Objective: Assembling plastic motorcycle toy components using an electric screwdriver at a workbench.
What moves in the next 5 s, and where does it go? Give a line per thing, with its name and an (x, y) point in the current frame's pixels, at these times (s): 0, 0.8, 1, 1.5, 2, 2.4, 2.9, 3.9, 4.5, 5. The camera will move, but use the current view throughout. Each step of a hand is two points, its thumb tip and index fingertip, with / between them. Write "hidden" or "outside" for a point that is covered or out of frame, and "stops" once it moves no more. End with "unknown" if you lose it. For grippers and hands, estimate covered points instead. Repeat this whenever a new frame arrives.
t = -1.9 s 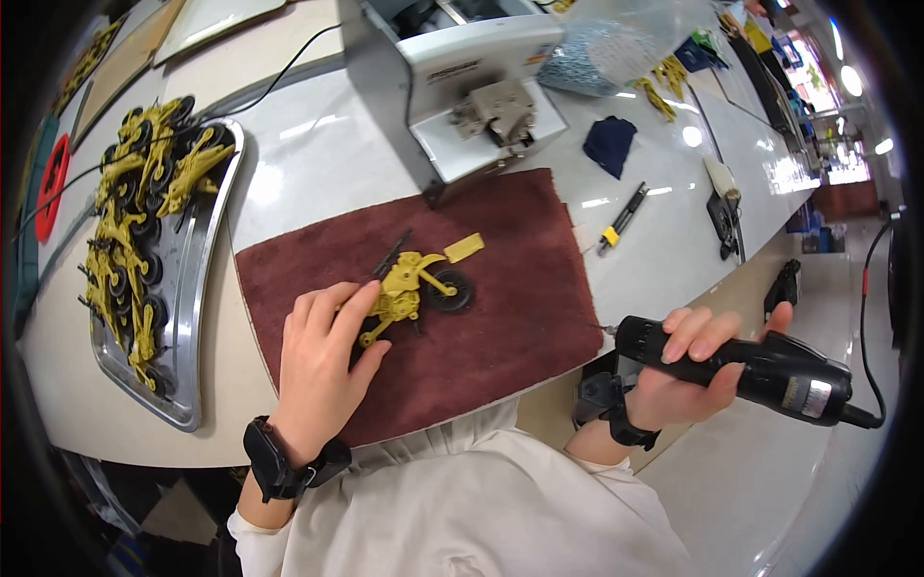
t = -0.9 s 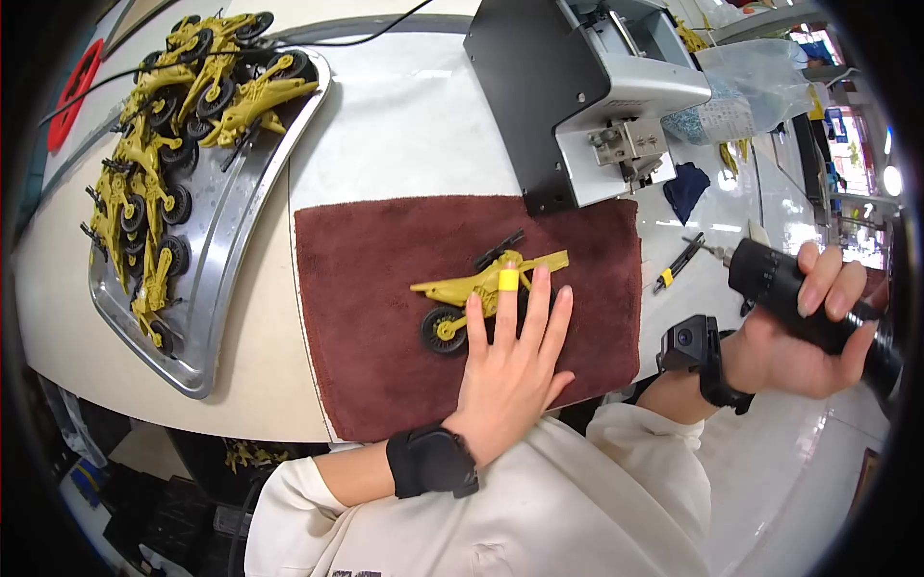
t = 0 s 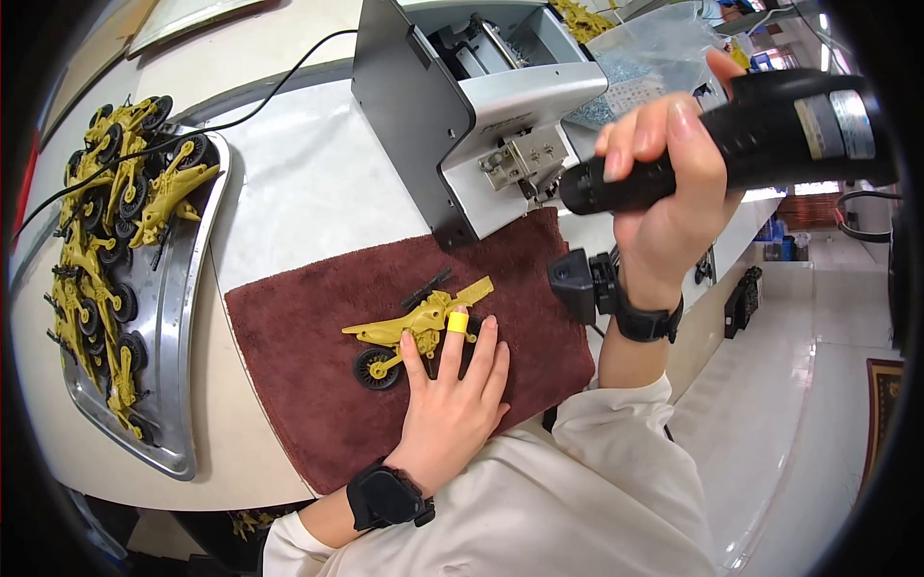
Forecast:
black electric screwdriver: (715, 151) (496, 469) (481, 470) (486, 486) (753, 300) (725, 185) (730, 193) (744, 379) (720, 393) (712, 382)
left hand: (499, 406)/(502, 351) (483, 393)/(474, 330) (491, 382)/(477, 318) (505, 381)/(485, 313) (507, 393)/(490, 314) unknown
right hand: (689, 117)/(709, 45) (407, 473)/(439, 380) (397, 471)/(419, 392) (380, 474)/(370, 428) (837, 386)/(839, 174) (819, 272)/(711, 88) (816, 278)/(743, 101) (826, 417)/(844, 313) (798, 390)/(810, 330) (801, 462)/(835, 267)

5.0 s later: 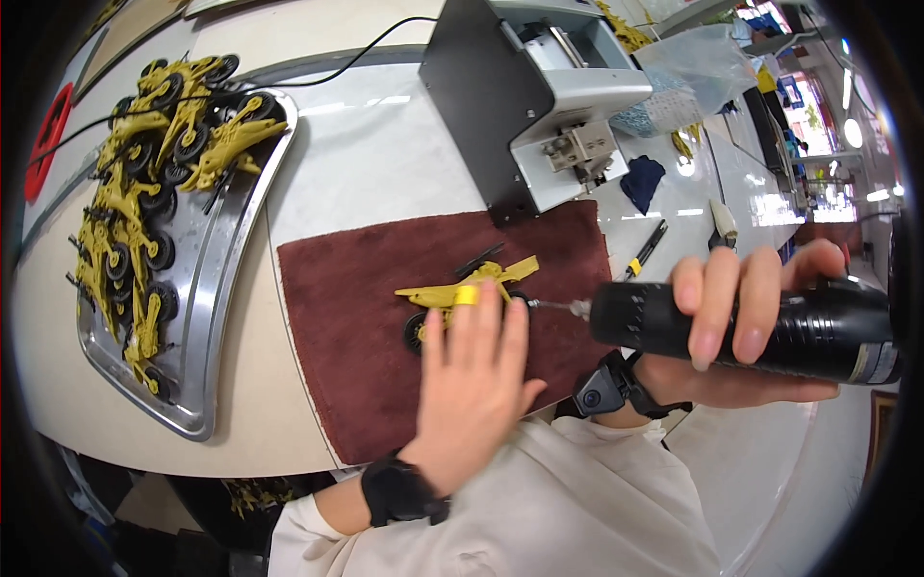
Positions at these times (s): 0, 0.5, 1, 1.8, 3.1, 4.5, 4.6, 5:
black electric screwdriver: (744, 327) (549, 287) (514, 267) (741, 335) (684, 272) (777, 127) (780, 180) (720, 262)
grey screw feeder machine: (530, 104) (530, 104) (530, 104) (530, 104) (530, 104) (529, 86) stops
left hand: (530, 382)/(518, 302) (546, 360)/(539, 305) (546, 360)/(541, 306) (532, 376)/(525, 308) (225, 504)/(211, 499) (486, 126)/(501, 67) (482, 126)/(497, 63) (461, 129)/(487, 52)
right hand: (822, 405)/(831, 226) (528, 414)/(503, 156) (486, 384)/(454, 197) (753, 437)/(794, 248) (715, 270)/(687, 229) (843, 149)/(814, 103) (852, 203)/(833, 153) (767, 279)/(742, 215)

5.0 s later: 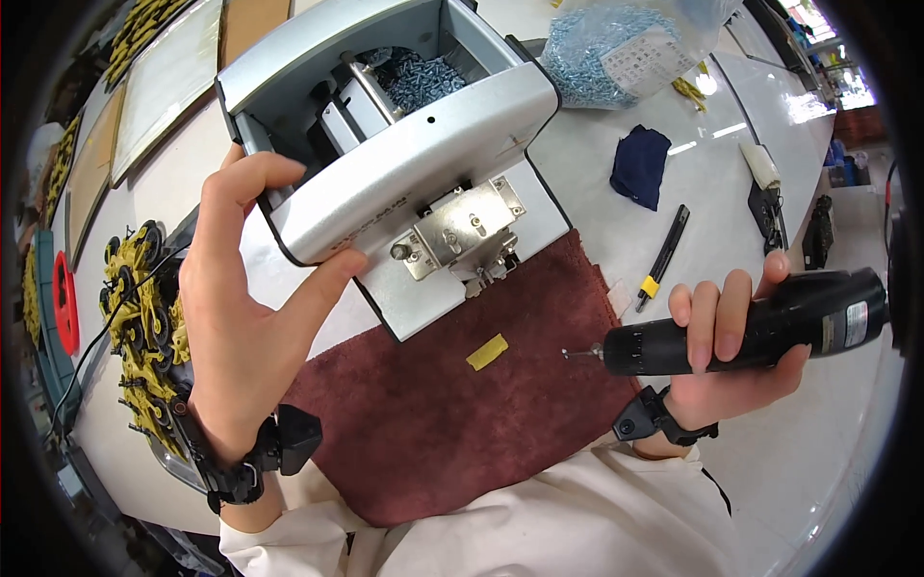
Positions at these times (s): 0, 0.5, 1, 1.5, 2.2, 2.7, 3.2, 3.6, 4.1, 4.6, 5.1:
black electric screwdriver: (744, 332) (748, 412) (751, 363) (730, 340) (658, 297) (661, 286) (661, 293) (661, 290) (670, 287) (768, 378) (787, 370)
yellow toy motorcycle: (202, 453) (202, 453) (202, 453) (202, 453) (213, 450) (424, 453) (442, 448) (420, 449) (435, 414) (434, 405) (421, 399)
grey screw feeder machine: (397, 147) (411, 164) stops
left hand: (332, 261)/(291, 175) (517, 457)/(516, 424) (250, 193)/(250, 162) (174, 458)/(129, 427) (232, 457)/(193, 435) (440, 466)/(394, 399) (452, 461)/(464, 414) (435, 474)/(379, 439) (430, 446)/(409, 404) (505, 462)/(491, 406) (402, 500)/(413, 498)
right hand: (812, 358)/(782, 243) (843, 430)/(845, 322) (837, 382)/(830, 281) (806, 358)/(779, 254) (744, 277)/(685, 215) (736, 259)/(676, 210) (742, 262)/(679, 216) (738, 258)/(679, 214) (750, 262)/(692, 212) unknown

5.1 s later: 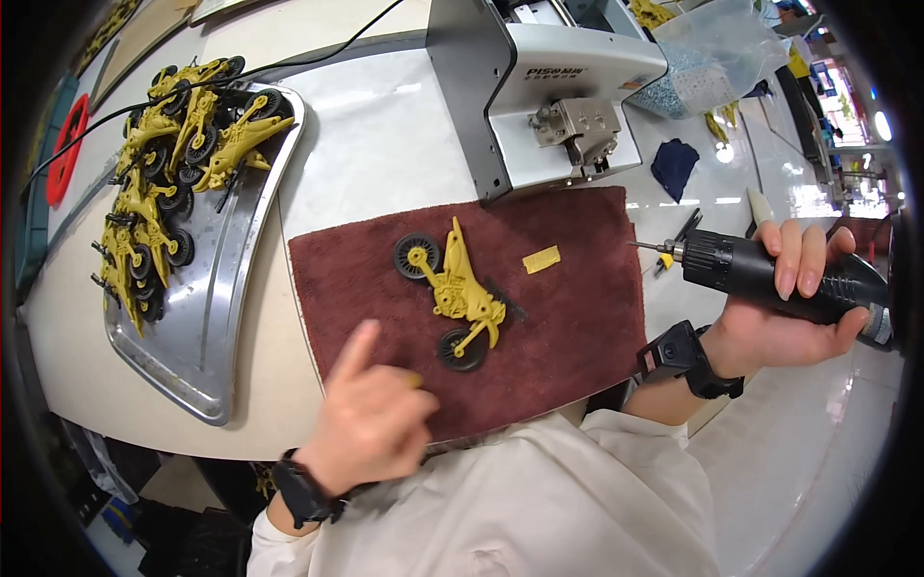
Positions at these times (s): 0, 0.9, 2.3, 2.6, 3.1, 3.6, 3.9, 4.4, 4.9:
black electric screwdriver: (787, 278) (770, 282) (771, 197) (751, 148) (742, 189) (597, 301) (545, 311) (664, 272) (647, 252)
yellow toy motorcycle: (461, 293) (480, 286) (482, 318) (483, 318) (484, 319) (490, 321) (491, 318) (473, 318) (482, 317)
left hand: (406, 412)/(423, 407) (505, 352)/(457, 266) (458, 358)/(427, 304) (458, 359)/(423, 287) (461, 357)/(417, 282) (517, 401)/(522, 350) (512, 391)/(516, 341) (415, 351)/(425, 303) (412, 336)/(420, 313)
right hand: (862, 331)/(849, 226) (845, 331)/(831, 227) (881, 259)/(841, 133) (873, 165)/(797, 37) (864, 231)/(776, 67) (740, 460)/(671, 186) (678, 476)/(587, 209) (815, 358)/(759, 167) (800, 328)/(733, 145)

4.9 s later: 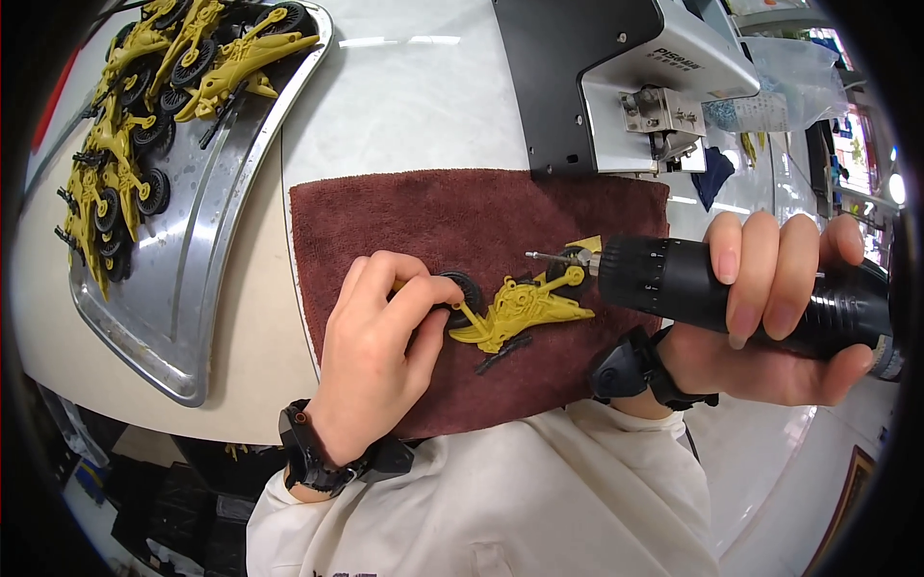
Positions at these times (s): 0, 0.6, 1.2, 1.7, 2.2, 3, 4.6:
black electric screwdriver: (751, 291) (749, 286) (744, 283) (771, 295) (776, 282) (652, 411) (843, 261)
yellow toy motorcycle: (520, 307) (518, 309) (519, 297) stops
left hand: (433, 318)/(451, 295) (445, 318)/(452, 295) (444, 312)/(447, 292) (514, 380)/(535, 329) (512, 377)/(523, 314) (512, 376)/(522, 328) (513, 387)/(525, 319)
right hand: (850, 395)/(857, 231) (848, 372)/(844, 220) (845, 344)/(825, 215) (858, 357)/(849, 242) (867, 344)/(852, 227) (701, 559)/(817, 347) unknown

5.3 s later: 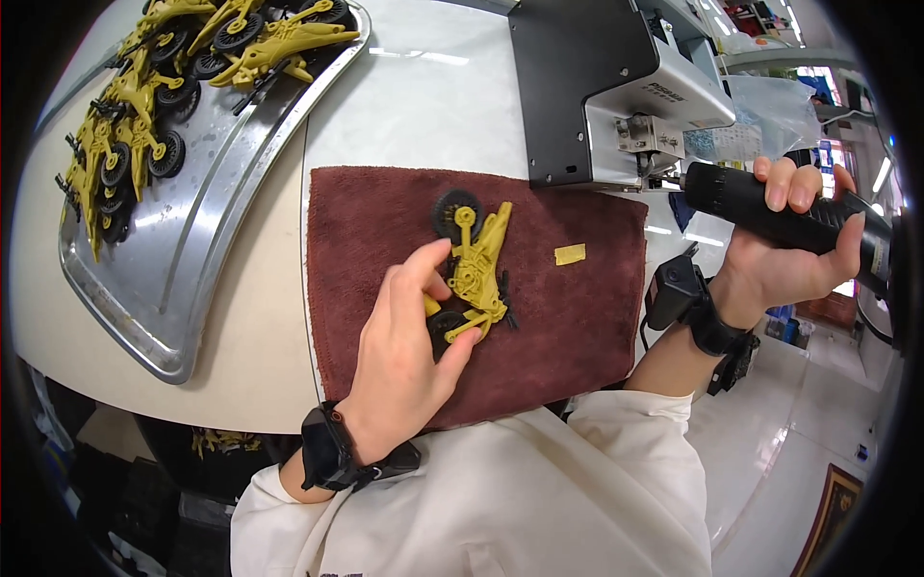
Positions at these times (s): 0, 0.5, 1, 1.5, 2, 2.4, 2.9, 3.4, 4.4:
black electric screwdriver: (791, 221) (789, 220) (788, 304) (722, 384) (710, 341) (693, 371) (706, 420) (796, 236) (755, 358)
yellow toy motorcycle: (475, 274) (496, 289) (484, 271) (498, 277) (500, 274) (499, 276) (507, 282) (507, 291) (505, 289)
left hand: (470, 333)/(453, 258) (464, 341)/(473, 288) (457, 346)/(486, 288) (475, 339)/(487, 280) (475, 341)/(492, 272) (475, 339)/(491, 264) (478, 333)/(498, 264) (473, 346)/(497, 284) (475, 344)/(481, 290)
right hand: (862, 237)/(838, 166) (860, 239)/(838, 168) (847, 341)/(842, 236) (742, 483)/(777, 353) (721, 433)/(729, 295) (636, 454)/(683, 338) (687, 508)/(754, 402) (851, 252)/(835, 177) (772, 454)/(809, 312)

